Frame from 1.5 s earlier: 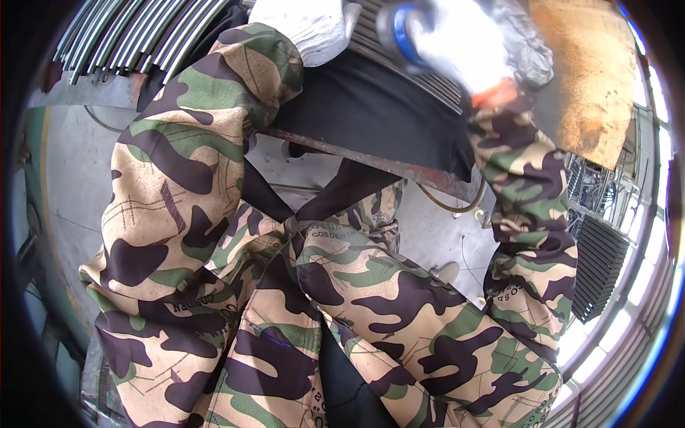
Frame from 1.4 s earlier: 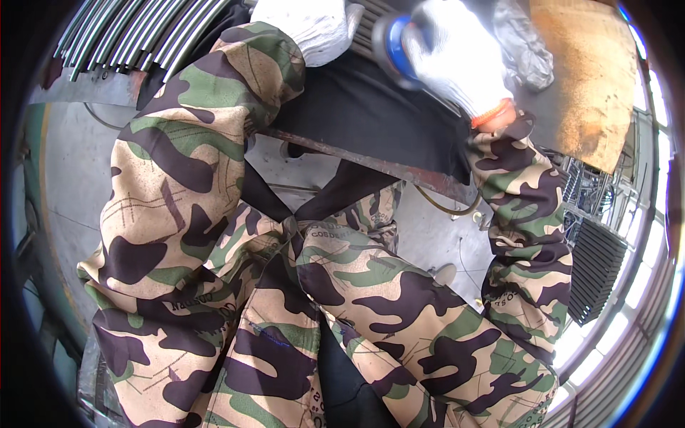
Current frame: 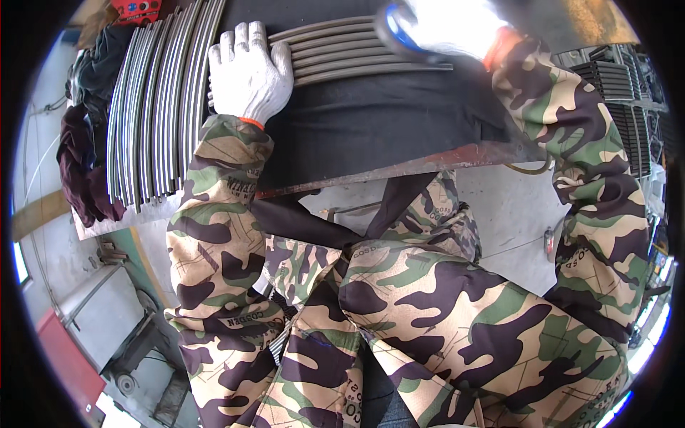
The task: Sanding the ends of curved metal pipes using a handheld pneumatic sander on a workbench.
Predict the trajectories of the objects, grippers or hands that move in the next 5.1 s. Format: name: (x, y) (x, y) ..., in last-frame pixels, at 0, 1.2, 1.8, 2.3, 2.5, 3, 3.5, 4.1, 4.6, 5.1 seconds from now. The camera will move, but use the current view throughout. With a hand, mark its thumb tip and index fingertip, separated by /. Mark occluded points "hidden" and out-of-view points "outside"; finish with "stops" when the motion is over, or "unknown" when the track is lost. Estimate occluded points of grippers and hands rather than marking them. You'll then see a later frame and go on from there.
blue pneumatic disc sander: (405, 29) (342, 42) (328, 40) (338, 50) (325, 43) (322, 56) (328, 59) (340, 59) (320, 46) (314, 51)
left hand: (279, 40)/(259, 24) (276, 55)/(262, 28) (283, 47)/(266, 23) (285, 50)/(268, 24) (271, 56)/(255, 31) (275, 54)/(261, 30) (280, 48)/(266, 27) (279, 46)/(264, 26) (273, 49)/(259, 31) (270, 53)/(254, 34)
right hand: (400, 10)/outside (333, 26)/(332, 11) (320, 21)/(326, 7) (337, 34)/(333, 18) (318, 25)/(320, 10) (318, 39)/(314, 22) (324, 45)/(321, 26) (338, 44)/(336, 26) (313, 25)/(321, 12) (306, 28)/(314, 14)

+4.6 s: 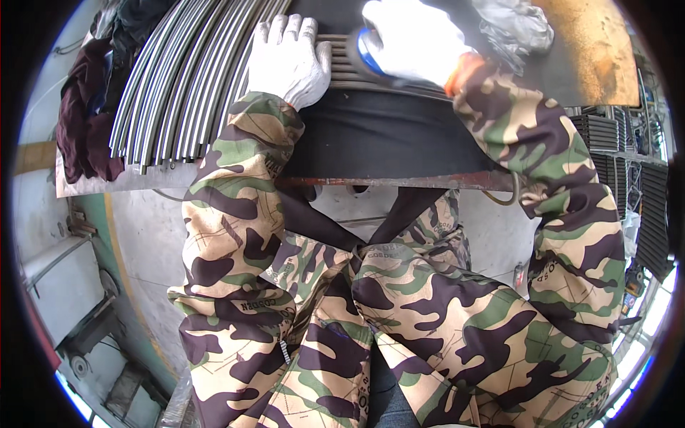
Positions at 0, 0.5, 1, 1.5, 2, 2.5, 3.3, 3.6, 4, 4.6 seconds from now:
blue pneumatic disc sander: (372, 51) (367, 55) (383, 64) (401, 45) (379, 56) (383, 45) (378, 52) (400, 41) (466, 85) (481, 99)
left hand: (321, 41)/(310, 20) (318, 44)/(306, 22) (320, 39)/(308, 18) (321, 49)/(309, 25) (320, 51)/(308, 28) (326, 47)/(313, 21) (320, 50)/(307, 25) (312, 52)/(300, 32) (352, 90)/(345, 52) (475, 138)/(491, 104)
right hand: (372, 31)/(381, 20) (367, 31)/(376, 21) (387, 46)/(394, 35) (400, 21)/(408, 12) (382, 35)/(388, 27) (385, 21)/(392, 14) (376, 31)/(378, 20) (399, 26)/(403, 16) (482, 60)/(464, 52) (488, 86)/(478, 62)

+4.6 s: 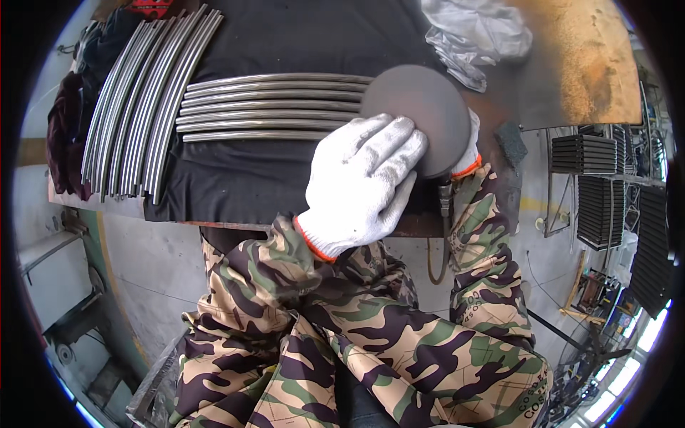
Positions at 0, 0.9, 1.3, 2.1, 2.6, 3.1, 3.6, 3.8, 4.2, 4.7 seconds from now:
blue pneumatic disc sander: (420, 121) hidden hidden hidden (421, 128) (327, 109) (319, 62) (348, 52) (329, 78) (302, 68)
left hand: (402, 173)/(418, 139) (382, 192)/(401, 170) (388, 196)/(408, 172) (403, 213)/(424, 189) (282, 166)/(279, 117) (239, 90)/(226, 60) (244, 66)/(240, 60) (255, 34)/(250, 33) (251, 47)/(247, 50) (243, 70)/(225, 44)

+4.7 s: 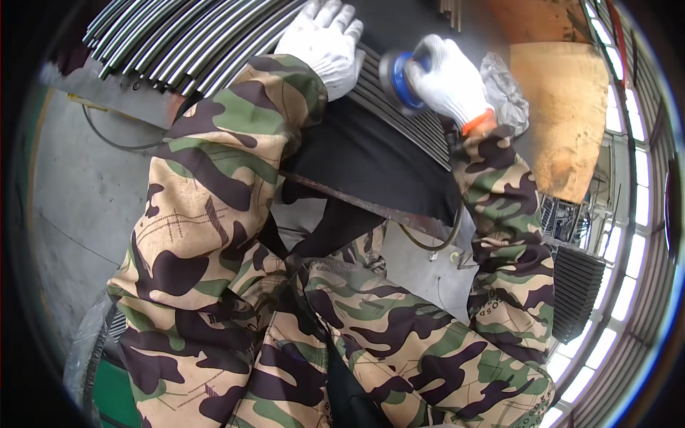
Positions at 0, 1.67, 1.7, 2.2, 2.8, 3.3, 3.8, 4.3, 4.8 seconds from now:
blue pneumatic disc sander: (407, 81) (417, 117) (418, 113) (432, 115) (435, 133) (441, 123) (401, 107) (396, 94) (401, 98)
left hand: (361, 49)/(359, 17) (357, 45)/(356, 14) (355, 44)/(356, 13) (342, 38)/(353, 9) (334, 44)/(341, 11) (327, 51)/(335, 18) (328, 49)/(338, 22) (346, 52)/(352, 22) (341, 61)/(341, 27)
right hand: (411, 66)/(420, 57) (433, 98)/(439, 94) (436, 93)/(441, 90) (447, 105)/(453, 99) (448, 122)/(456, 116) (448, 115)/(456, 110) (418, 96)/(425, 87) (410, 79)/(418, 74) (392, 83)/(401, 74)

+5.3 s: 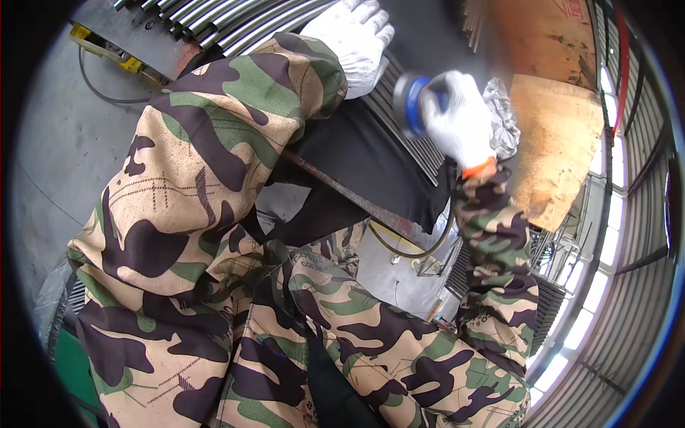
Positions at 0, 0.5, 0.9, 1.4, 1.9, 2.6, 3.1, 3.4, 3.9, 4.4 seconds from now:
blue pneumatic disc sander: (420, 105) (453, 103) (440, 102) (419, 89) (434, 90) (378, 97) (418, 85) (429, 93) (431, 115) (446, 133)
left hand: (379, 55)/(387, 20) (384, 52)/(392, 17) (390, 52)/(400, 17) (389, 48)/(399, 13) (395, 47)/(403, 14) (388, 41)/(395, 10) (386, 42)/(393, 9) (391, 45)/(398, 13) (388, 45)/(396, 11) (386, 48)/(397, 14)
right hand: (425, 90)/(435, 84) (440, 91)/(449, 85) (441, 88)/(450, 82) (432, 73)/(443, 67) (435, 73)/(445, 66) (422, 77)/(433, 69) (425, 68)/(435, 61) (435, 78)/(445, 72) (442, 100)/(451, 95) (448, 118)/(457, 113)

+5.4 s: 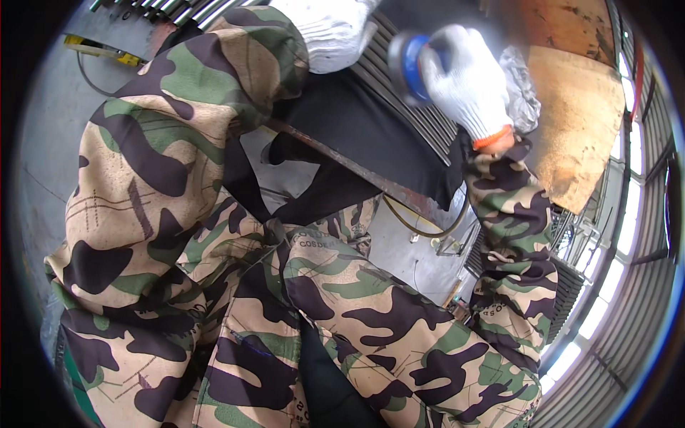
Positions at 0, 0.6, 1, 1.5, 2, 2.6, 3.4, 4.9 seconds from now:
blue pneumatic disc sander: (415, 68) (432, 68) (424, 55) (450, 55) (440, 55) (451, 83) (469, 99) (447, 41)
left hand: (390, 17)/outside (391, 18)/outside (385, 13)/outside (402, 10)/outside (396, 10)/outside (388, 9)/outside outside outside
right hand: (448, 47)/(460, 39) (448, 47)/(459, 39) (443, 30)/(455, 24) (455, 36)/(466, 31) (451, 34)/(462, 29) (475, 70)/(483, 69) (481, 93)/(489, 87) (463, 26)/(467, 21)

